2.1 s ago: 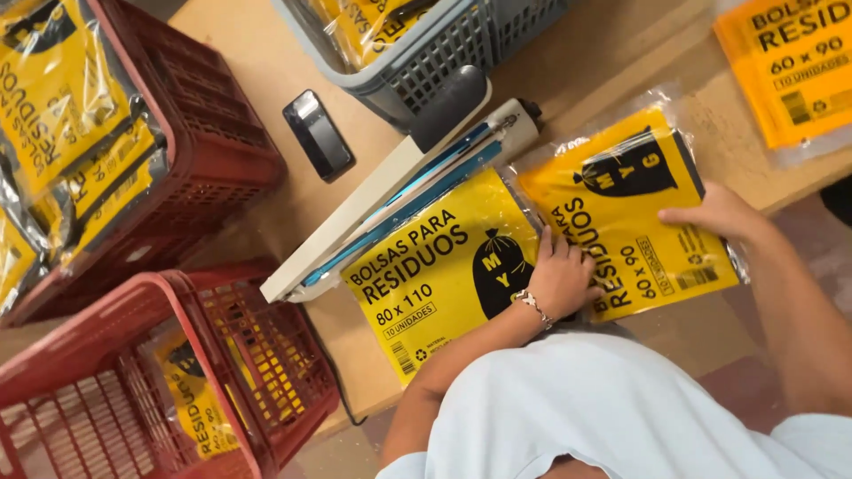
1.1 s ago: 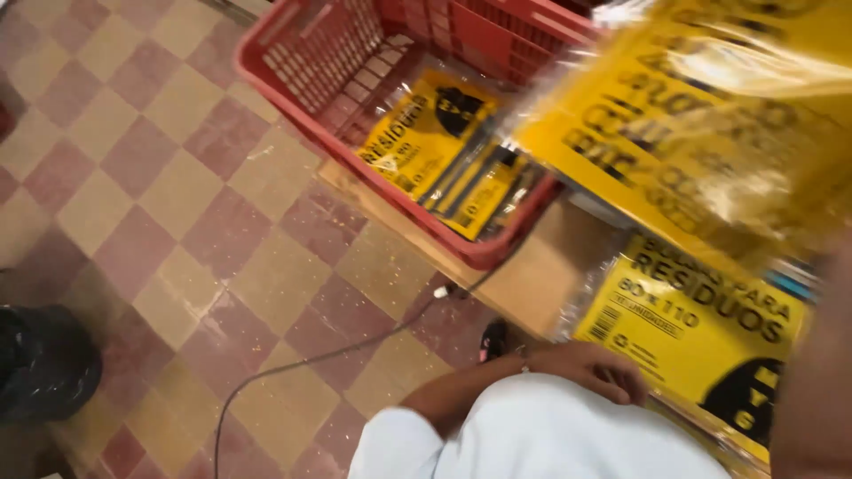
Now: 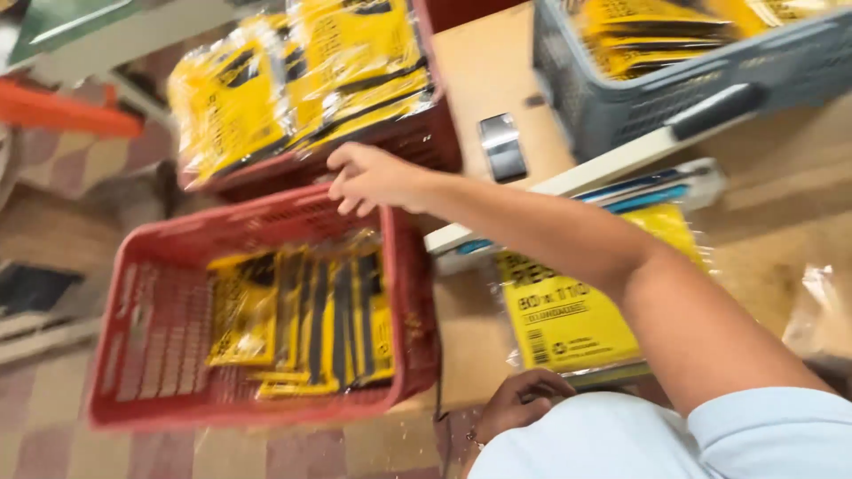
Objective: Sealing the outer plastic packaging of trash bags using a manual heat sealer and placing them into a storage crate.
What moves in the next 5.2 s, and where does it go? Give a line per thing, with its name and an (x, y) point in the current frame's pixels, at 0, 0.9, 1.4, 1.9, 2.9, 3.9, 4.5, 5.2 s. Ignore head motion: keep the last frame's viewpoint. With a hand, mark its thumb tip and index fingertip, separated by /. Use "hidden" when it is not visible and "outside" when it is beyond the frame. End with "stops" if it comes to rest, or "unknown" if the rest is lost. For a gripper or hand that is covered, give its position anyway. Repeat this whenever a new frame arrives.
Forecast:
yellow 60x90 trash bag pack: hidden (613, 26) outside (674, 74) (797, 281) (808, 268) (590, 296) (581, 292)
yellow 60x90 trash bag pack: hidden (618, 56) outside (676, 85) (797, 294) (787, 280) stops
right hand: (344, 188)/(332, 167) (639, 51)/(629, 35) outside unknown

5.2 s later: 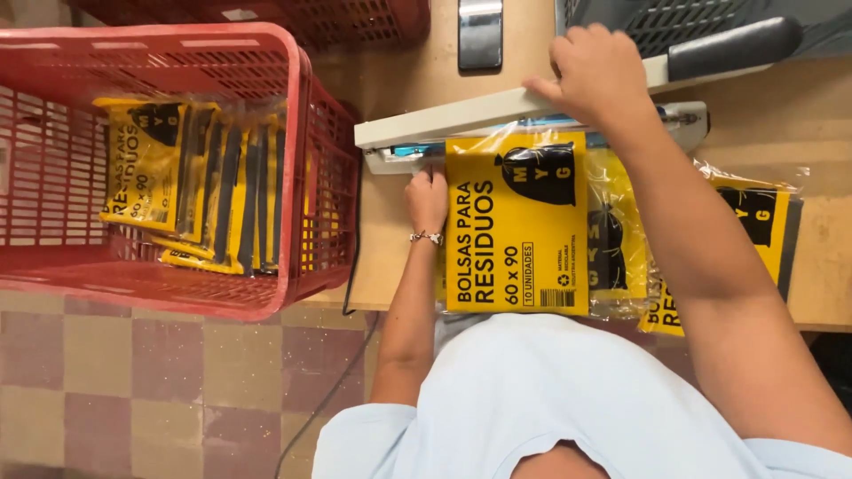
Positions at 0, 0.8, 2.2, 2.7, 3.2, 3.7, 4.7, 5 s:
white manual heat sealer: (546, 109) (539, 131) (544, 121) (545, 114) stops
yellow 60x90 trash bag pack: (516, 222) (518, 231) (519, 221) (500, 242) (484, 275) (125, 136) (263, 190) (263, 190)
yellow 60x90 trash bag pack: (726, 253) (726, 253) (726, 253) (726, 253) (726, 253) (726, 253) (784, 249) (731, 280)
left hand: (435, 164)/(443, 189) (465, 170)/(459, 192) (480, 200)/(472, 206) (437, 232)/(441, 230) (403, 336)/(398, 279) (74, 147)/(72, 148) (493, 265)/(501, 250) (590, 258)/(576, 186)
right hand: (523, 81)/(568, 75) (519, 109)/(553, 116) (541, 74)/(547, 80) (472, 159)/(485, 154) (462, 308)/(488, 274) (709, 184)/(716, 186) (805, 268)/(841, 251) (791, 329)/(799, 294)

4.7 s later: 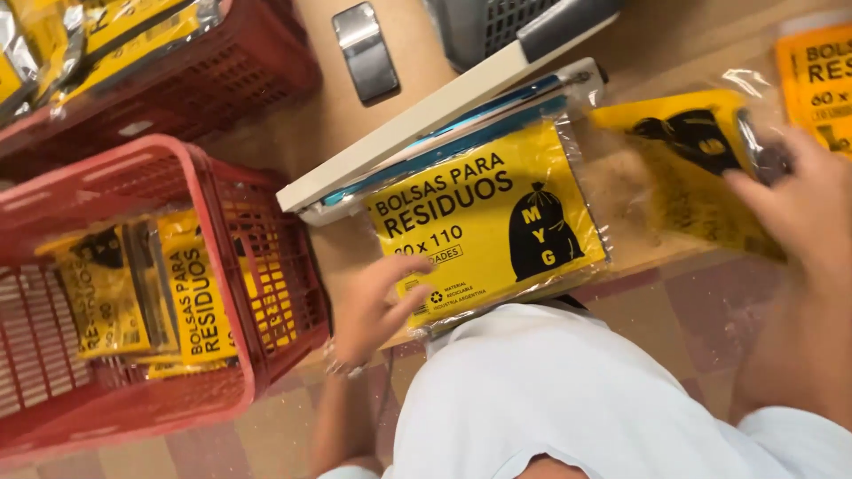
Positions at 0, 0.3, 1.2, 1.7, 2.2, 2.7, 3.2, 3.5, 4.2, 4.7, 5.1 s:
white manual heat sealer: (446, 126) (446, 126) (446, 126) (446, 126) (446, 126) (450, 118) (451, 129) (467, 124) (468, 126) (464, 114) (451, 111)
yellow 60x90 trash bag pack: (699, 166) (669, 209) (468, 222) (467, 220) (468, 220) (466, 219) (463, 223) (455, 212) (455, 212) (465, 214) (466, 215)
left hand: (427, 283)/(432, 265) (510, 247)/(481, 180) (383, 181)/(385, 186) (538, 251)/(528, 195) (380, 201)/(382, 207) (371, 198)/(376, 210) (390, 191)/(389, 204) (407, 308)/(401, 319) (519, 331)/(506, 329) (412, 234)/(379, 225) (414, 223)/(404, 220)
right hand: (726, 177)/(752, 149) (738, 237)/(735, 200) (513, 123)/(510, 118) (508, 103)/(506, 108) (511, 114)/(528, 113) (413, 105)/(456, 94) (423, 116)/(457, 108) (433, 119)/(459, 105) (437, 116)/(470, 101) (439, 88)/(450, 79) (489, 203)/(520, 166)

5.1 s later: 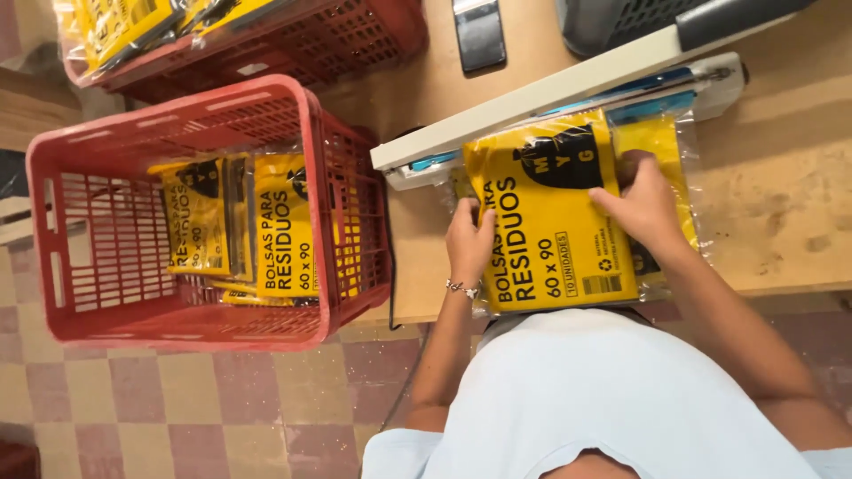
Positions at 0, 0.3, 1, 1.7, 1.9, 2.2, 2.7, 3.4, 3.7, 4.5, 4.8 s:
yellow 60x90 trash bag pack: (550, 213) (587, 208) (795, 212) stops
yellow 60x90 trash bag pack: hidden hidden outside outside outside outside (565, 227) (570, 234) (565, 235) (559, 213) (559, 216)
yellow 60x90 trash bag pack: hidden hidden hidden outside outside outside (568, 243) (570, 244) (570, 244) (570, 244) hidden
left hand: (494, 211)/(483, 206) (526, 216)/(521, 212) (611, 258)/(617, 252) unknown
right hand: (579, 204)/(621, 172) (626, 221)/(655, 181) outside outside outside outside (595, 310)/(606, 306) (629, 161)/(651, 140) (627, 139)/(632, 138) (625, 103)/(642, 101) (569, 75)/(589, 79)

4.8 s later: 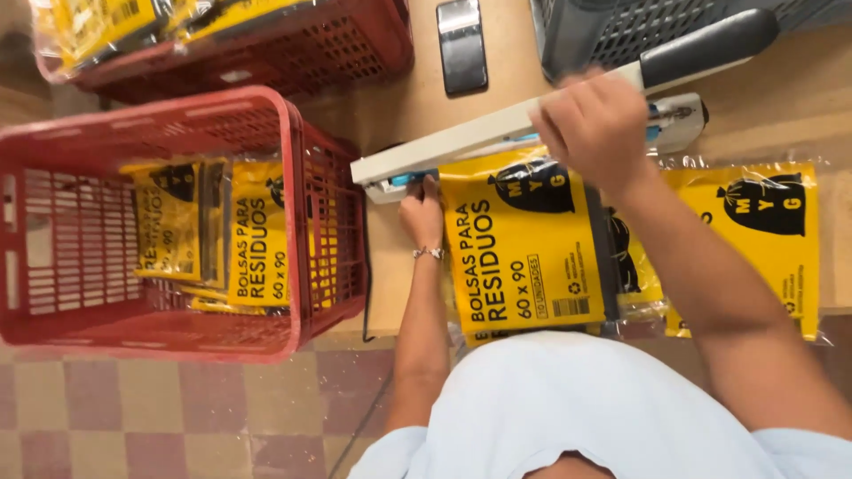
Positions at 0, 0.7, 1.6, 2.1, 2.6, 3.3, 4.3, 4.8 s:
white manual heat sealer: (539, 126) (528, 144) (533, 146) (539, 133) (535, 139) stops
yellow 60x90 trash bag pack: (526, 239) (521, 241) (524, 240) (525, 239) (535, 246) (743, 244) stops
yellow 60x90 trash bag pack: hidden hidden hidden hidden hidden (519, 262) (532, 243) (528, 237)
left hand: (428, 180)/(436, 190) (463, 225)/(438, 224) (471, 212)/(450, 223) (469, 208)/(464, 215) (475, 232)/(471, 215) (451, 253)/(425, 240) (439, 203)/(440, 206) (434, 200)/(441, 215)
right hand: (534, 111)/(551, 117) (507, 118)/(538, 119) (509, 118)/(539, 114) (542, 98)/(538, 91) (586, 232)/(607, 207) (744, 221)/(779, 201) (578, 151)/(593, 155) (515, 121)/(547, 113)

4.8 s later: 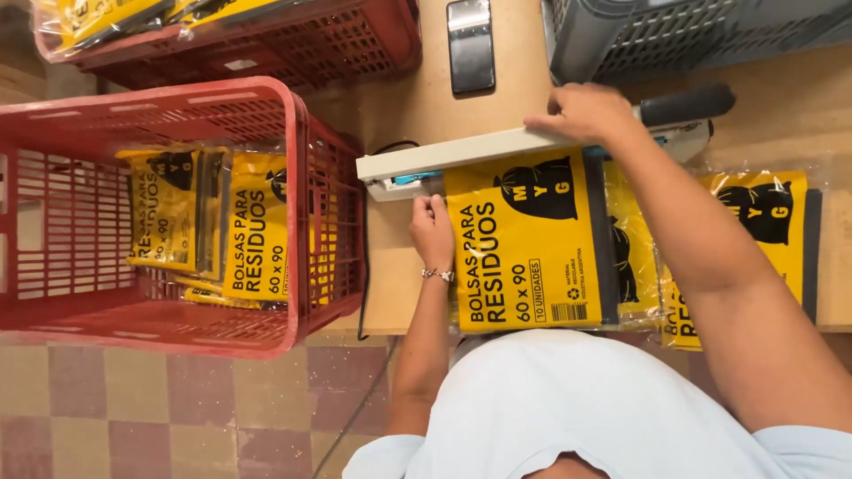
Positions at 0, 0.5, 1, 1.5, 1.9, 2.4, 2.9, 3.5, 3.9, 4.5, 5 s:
yellow 60x90 trash bag pack: (527, 239) (531, 234) (532, 240) (532, 247) (556, 250) (733, 264) stops
yellow 60x90 trash bag pack: hidden hidden hidden hidden hidden hidden hidden outside outside (776, 45) (477, 139)
left hand: (434, 198)/(441, 213) (474, 217)/(463, 225) (487, 217)/(472, 224) (478, 225)/(467, 225) (511, 258)/(518, 231) (585, 284)/(588, 284) (572, 272)/(573, 273) (523, 276)/(528, 280) (527, 262)/(530, 265) (567, 119)/(522, 84) (416, 215)/(412, 193)
right hand: (521, 123)/(552, 116) (519, 129)/(556, 126) (521, 127)/(561, 127) (541, 164)/(549, 127) (597, 255)/(623, 245) (778, 250)/(801, 251) outside outside outside outside (716, 166)/(759, 167)

